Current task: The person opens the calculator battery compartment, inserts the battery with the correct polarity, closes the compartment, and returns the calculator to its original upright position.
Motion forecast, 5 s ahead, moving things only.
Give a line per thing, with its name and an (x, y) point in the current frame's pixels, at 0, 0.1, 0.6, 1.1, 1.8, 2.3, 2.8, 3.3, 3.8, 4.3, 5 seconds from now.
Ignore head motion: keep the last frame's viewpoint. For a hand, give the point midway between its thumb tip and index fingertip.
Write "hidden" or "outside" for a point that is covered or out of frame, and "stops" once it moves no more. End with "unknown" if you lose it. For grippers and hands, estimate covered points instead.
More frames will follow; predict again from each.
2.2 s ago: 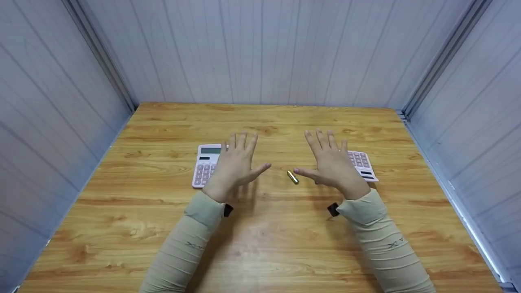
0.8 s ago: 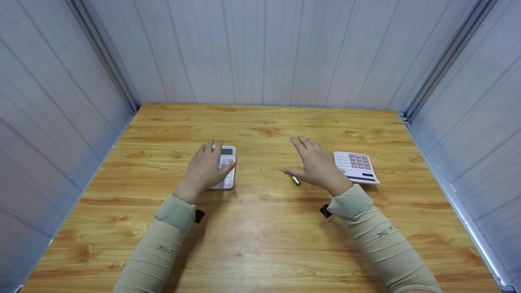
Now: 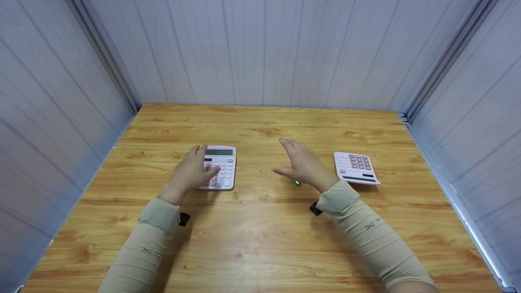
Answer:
pink desktop calculator: (217, 168) (217, 168) (217, 168) (217, 168) (217, 168) (217, 168) (217, 168) (216, 168) (217, 165) (224, 161) (235, 154)
left hand: (210, 155) (208, 156) (203, 162) (200, 172) (201, 177) (200, 180) (199, 183) (198, 183) (199, 178) (205, 173) (214, 162)
right hand: (274, 153) (272, 153) (265, 155) (254, 158) (244, 157) (237, 157) (232, 158) (231, 160) (232, 156) (240, 151) (250, 146)

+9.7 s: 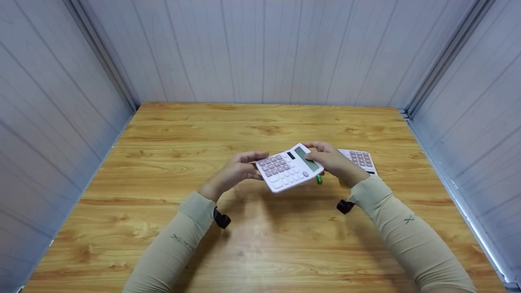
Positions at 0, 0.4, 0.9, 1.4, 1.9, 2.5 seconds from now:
pink desktop calculator: (289, 168) (291, 165) (294, 166) (297, 169) (298, 165) (293, 158)
left hand: (262, 162) (268, 163) (274, 166) (279, 170) (278, 167) (277, 162)
right hand: (300, 149) (302, 149) (303, 156) (303, 160) (305, 146) (317, 131)

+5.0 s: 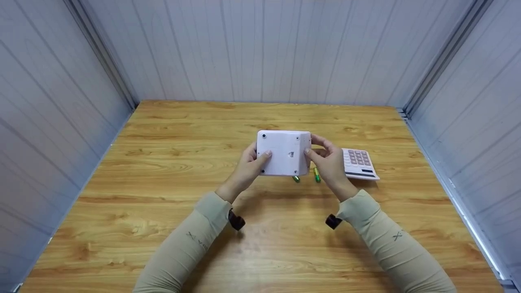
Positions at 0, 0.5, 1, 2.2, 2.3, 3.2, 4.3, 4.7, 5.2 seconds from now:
pink desktop calculator: (283, 153) (284, 152) (285, 153) (284, 151) (284, 151) (284, 151) (270, 148) stops
small pink battery cover: (297, 155) (298, 152) (299, 153) (304, 151) (304, 151) (303, 154) (285, 188) (285, 201) (285, 204)
left hand: (269, 145) (270, 145) (271, 145) (271, 144) (271, 144) (270, 144) (255, 141) stops
right hand: (305, 140) (300, 142) (297, 142) (298, 143) (298, 144) (296, 148) (280, 188) (280, 201) (282, 207)

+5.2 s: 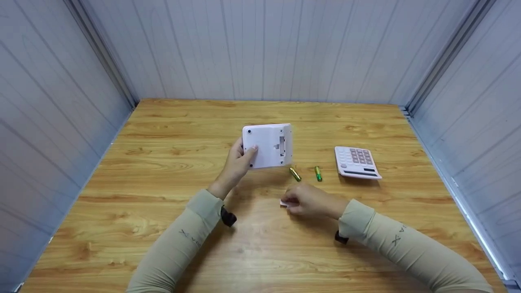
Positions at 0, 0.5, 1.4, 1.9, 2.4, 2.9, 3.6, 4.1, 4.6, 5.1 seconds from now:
pink desktop calculator: (268, 146) (262, 144) (253, 144) (253, 145) (254, 146) (256, 146) (261, 146) (266, 146) (270, 148) (274, 149)
green and gold battery: (296, 174) (296, 174) (296, 174) (296, 174) (293, 172) (293, 162) (297, 151) (296, 147) stops
left hand: (253, 139) (247, 137) (238, 137) (238, 137) (239, 139) (241, 139) (247, 139) (251, 140) (256, 141) (260, 142)
right hand: (283, 207) (282, 201) (291, 166) (292, 171) (291, 174) (291, 164) (293, 153) (293, 148) (293, 146) (292, 144)

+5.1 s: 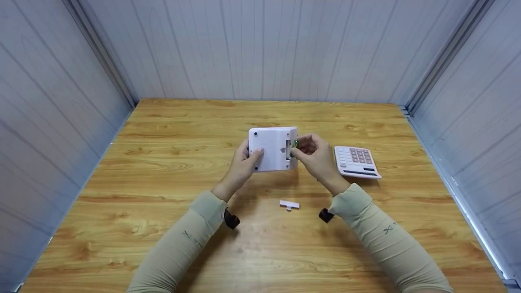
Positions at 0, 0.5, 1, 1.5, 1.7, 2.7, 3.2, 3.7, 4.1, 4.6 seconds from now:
green and gold battery: (294, 146) (293, 149) (291, 152) (291, 155) (290, 155) (290, 155) (288, 154) (282, 149) stops
right hand: (291, 144) (292, 144) (290, 145) (291, 145) (292, 142) (293, 143) (295, 145) (291, 166) (285, 183) (283, 201)

